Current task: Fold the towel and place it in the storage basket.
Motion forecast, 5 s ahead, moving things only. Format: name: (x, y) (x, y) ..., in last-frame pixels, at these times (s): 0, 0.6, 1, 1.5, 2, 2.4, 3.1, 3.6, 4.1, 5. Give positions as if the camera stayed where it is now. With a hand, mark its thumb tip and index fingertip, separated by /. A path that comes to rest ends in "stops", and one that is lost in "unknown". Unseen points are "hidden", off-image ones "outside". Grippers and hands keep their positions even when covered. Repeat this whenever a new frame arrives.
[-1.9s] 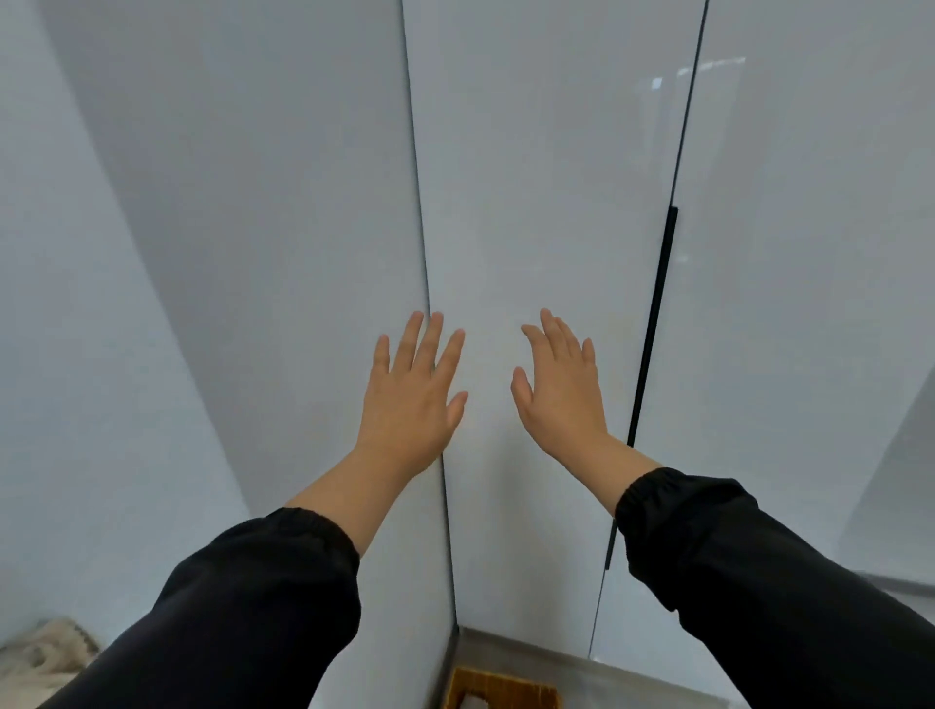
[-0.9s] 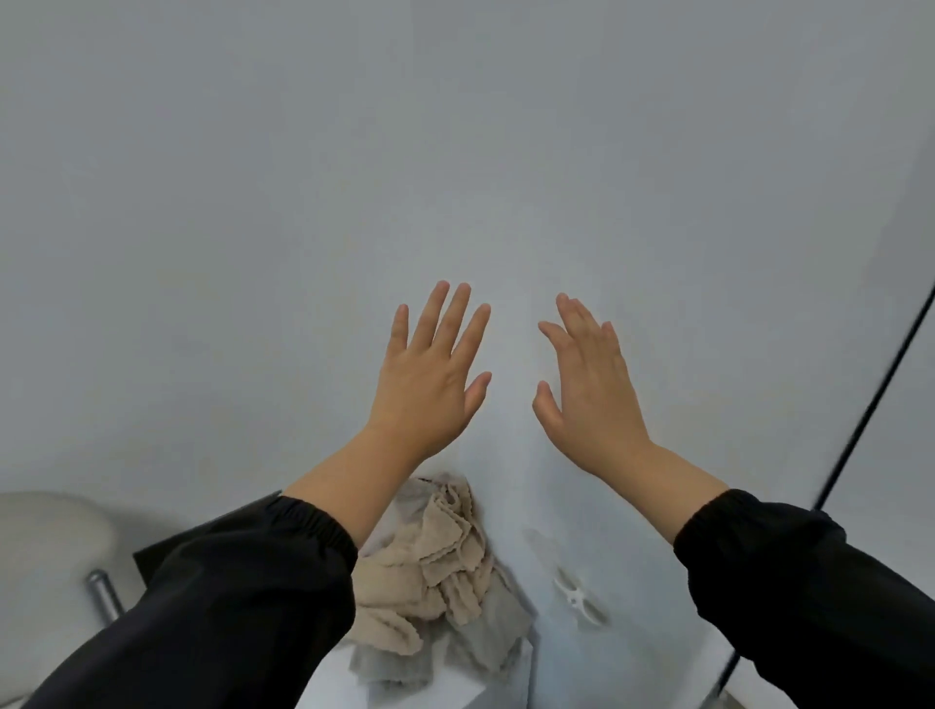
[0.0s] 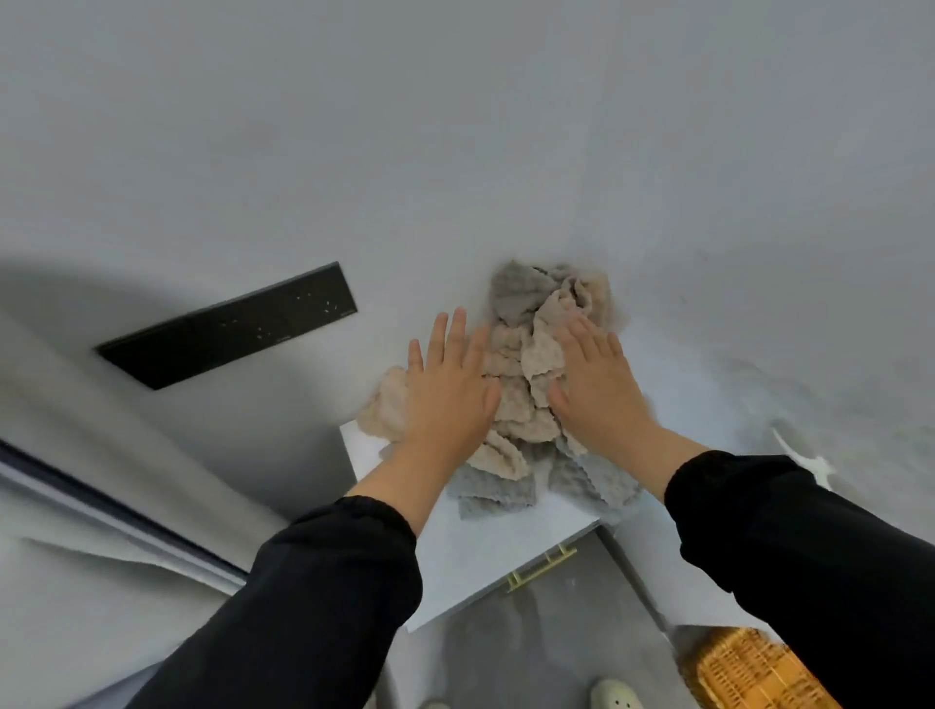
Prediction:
grey textured towel: (494, 490) (494, 490) (494, 490) (494, 488) (485, 520) (511, 563) (597, 654) (607, 673) (541, 576) (489, 513)
left hand: (495, 373)/(480, 317) (495, 459)/(486, 423) (481, 493)/(466, 464) (465, 482)/(467, 488) (459, 475)/(458, 483) (510, 494)/(499, 507) (553, 564)/(544, 575) (521, 580)/(525, 603) (426, 536)/(441, 544) (417, 512)/(418, 493)
right hand: (554, 371)/(561, 320) (517, 469)/(520, 431) (520, 481)/(523, 441) (492, 455)/(471, 430) (519, 434)/(508, 404) (539, 486)/(525, 480) (627, 559)/(633, 583) (622, 621)/(655, 609) (620, 510)/(656, 530) (557, 520)/(550, 506)

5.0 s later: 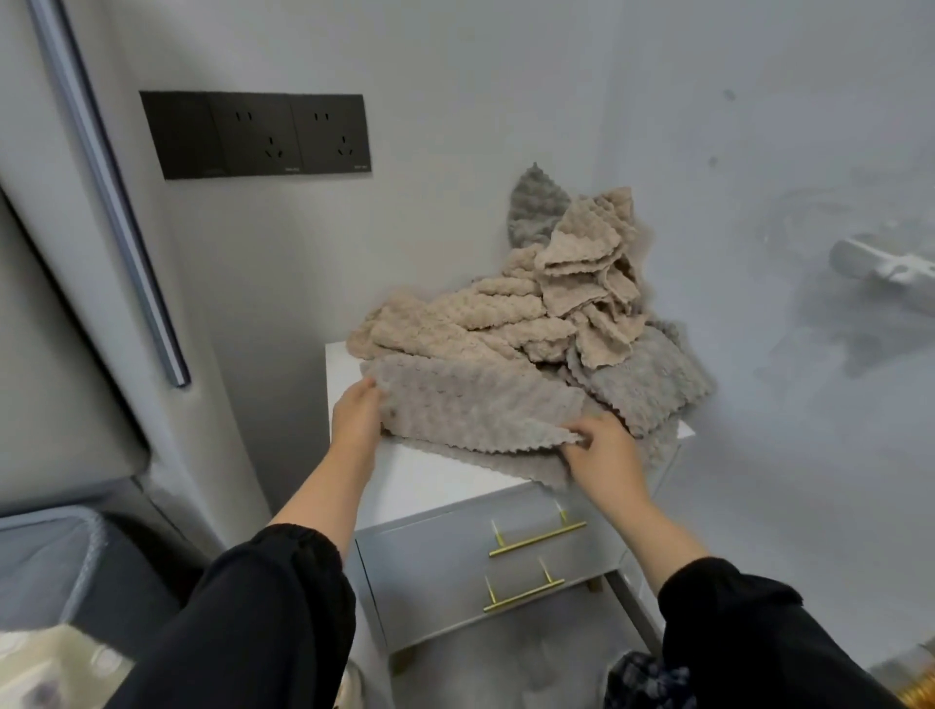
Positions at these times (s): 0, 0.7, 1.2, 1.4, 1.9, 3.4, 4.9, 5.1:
grey textured towel: (475, 414) (489, 430) (482, 431) (482, 431) (484, 430) (566, 539) (502, 476) (505, 472)
left hand: (386, 392)/(392, 380) (385, 415)/(400, 420) (381, 439)/(397, 433) (394, 437)/(387, 424) (409, 441)/(386, 400) (520, 442)/(503, 458) (450, 404)/(458, 401) (442, 388)/(459, 388)
right hand: (563, 441)/(555, 428) (598, 432)/(578, 433) (592, 443)/(587, 452) (578, 449)/(593, 466) (571, 448)/(586, 454) (594, 425)/(604, 419) (551, 402)/(553, 406) (553, 391)/(547, 387)

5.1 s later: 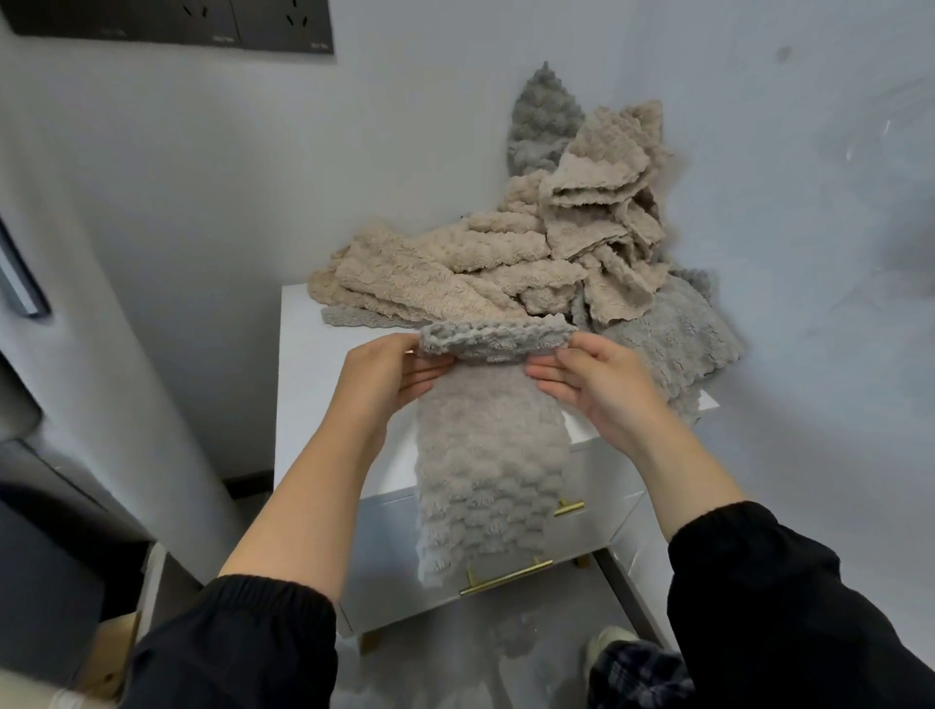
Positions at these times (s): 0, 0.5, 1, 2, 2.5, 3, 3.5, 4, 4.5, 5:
grey textured towel: (492, 446) (491, 459) (492, 464) (487, 451) (495, 420) (504, 441) (503, 448) (503, 432) (501, 391) (505, 411)
left hand: (418, 340)/(439, 340) (427, 392)/(434, 382) (431, 412)/(432, 406) (412, 395)/(423, 375) (414, 359)/(425, 343) (428, 408)/(444, 395) (456, 422)/(442, 401) (455, 424)/(456, 397) (426, 393)/(447, 370) (472, 397)/(454, 419)
right hand: (556, 348)/(548, 344) (540, 384)/(537, 374) (534, 401)/(534, 385) (543, 392)/(551, 370) (540, 358)/(539, 343) (564, 397)/(551, 382) (537, 415)/(550, 408) (542, 411)/(533, 381) (545, 382)/(539, 348) (535, 390)/(545, 402)

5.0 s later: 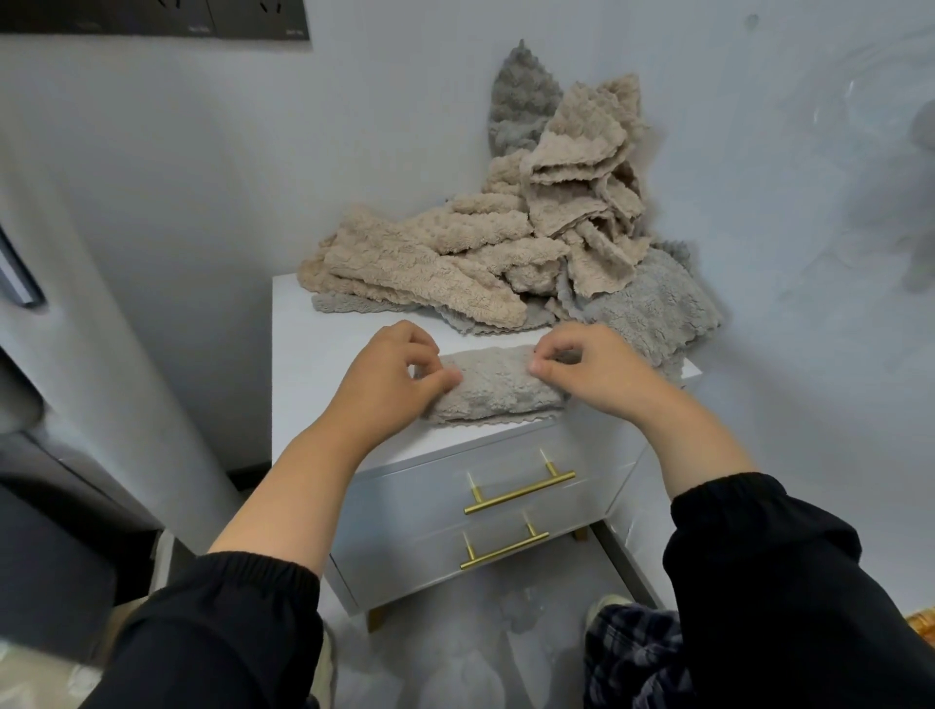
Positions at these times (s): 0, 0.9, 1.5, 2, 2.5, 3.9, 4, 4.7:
grey textured towel: (492, 384) (496, 360) (598, 353) outside outside outside outside outside
left hand: (459, 373)/(443, 393) (472, 377)/(462, 350) (572, 368)/(557, 342) outside outside outside outside outside/(765, 697)
right hand: (520, 363)/(531, 374) (518, 329)/(533, 335) (639, 297)/(670, 346) outside outside outside outside outside

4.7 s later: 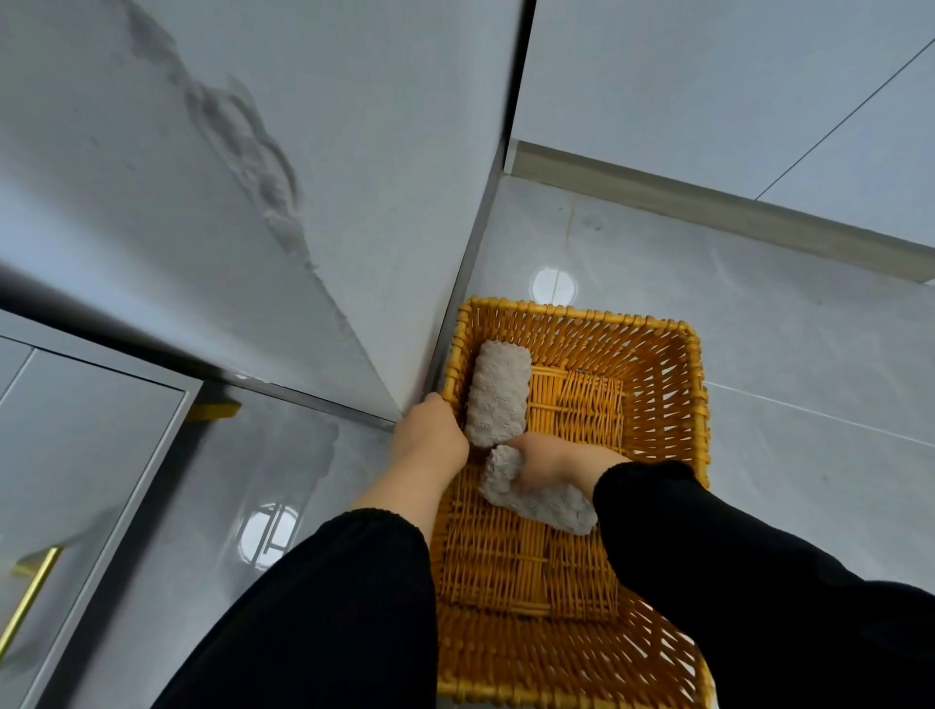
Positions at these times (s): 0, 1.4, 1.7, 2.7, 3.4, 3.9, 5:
grey textured towel: (538, 494) (551, 402) (551, 401) hidden hidden hidden hidden
left hand: (448, 421)/(440, 413) (453, 423)/(439, 404) (479, 418)/(461, 383) unknown
right hand: (510, 484)/(498, 459) (535, 392)/(554, 357) (543, 397)/(559, 364) unknown

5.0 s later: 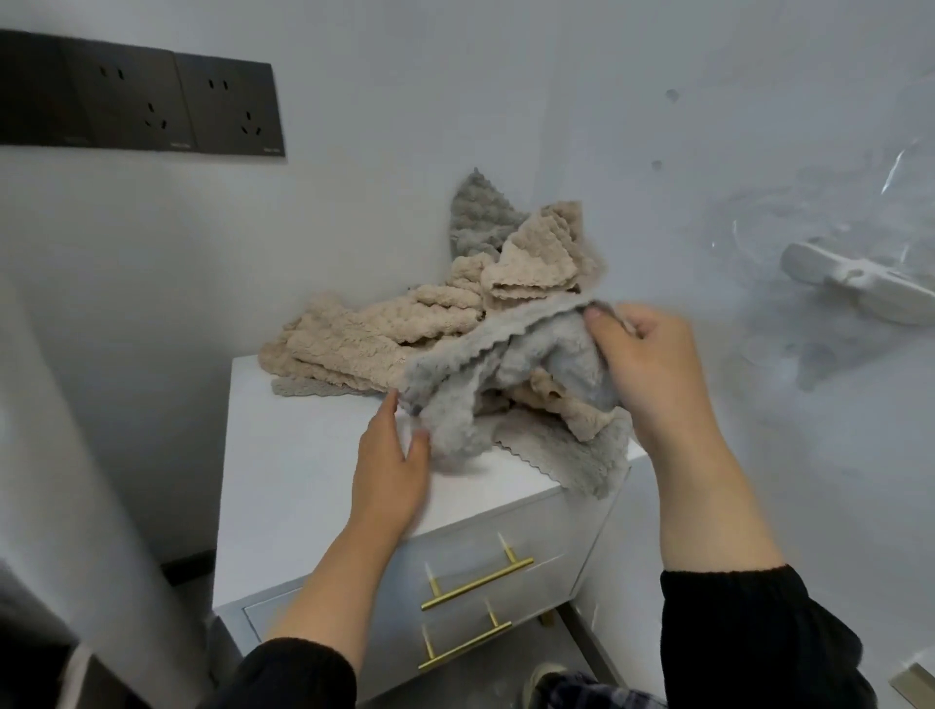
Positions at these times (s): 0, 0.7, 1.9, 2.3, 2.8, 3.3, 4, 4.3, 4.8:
grey textured towel: (504, 365) (493, 500) (474, 510) (446, 522) (410, 516) (405, 467) (388, 499) (390, 500) (397, 491)
left hand: (422, 422)/(396, 383) (444, 457)/(451, 461) (344, 460)/(341, 481) (319, 424)/(342, 429) (302, 412)/(321, 402) (269, 396)/(286, 367) (255, 488)/(258, 496) (224, 510)/(257, 500) (250, 490)/(279, 476)
right hand: (583, 303)/(576, 342) (543, 390)/(546, 431) (551, 405)/(545, 413) (556, 431)/(586, 456) (533, 422)/(528, 424) (504, 377)/(494, 366) (516, 534)/(496, 543) (495, 552)/(490, 575) (495, 489)/(520, 506)

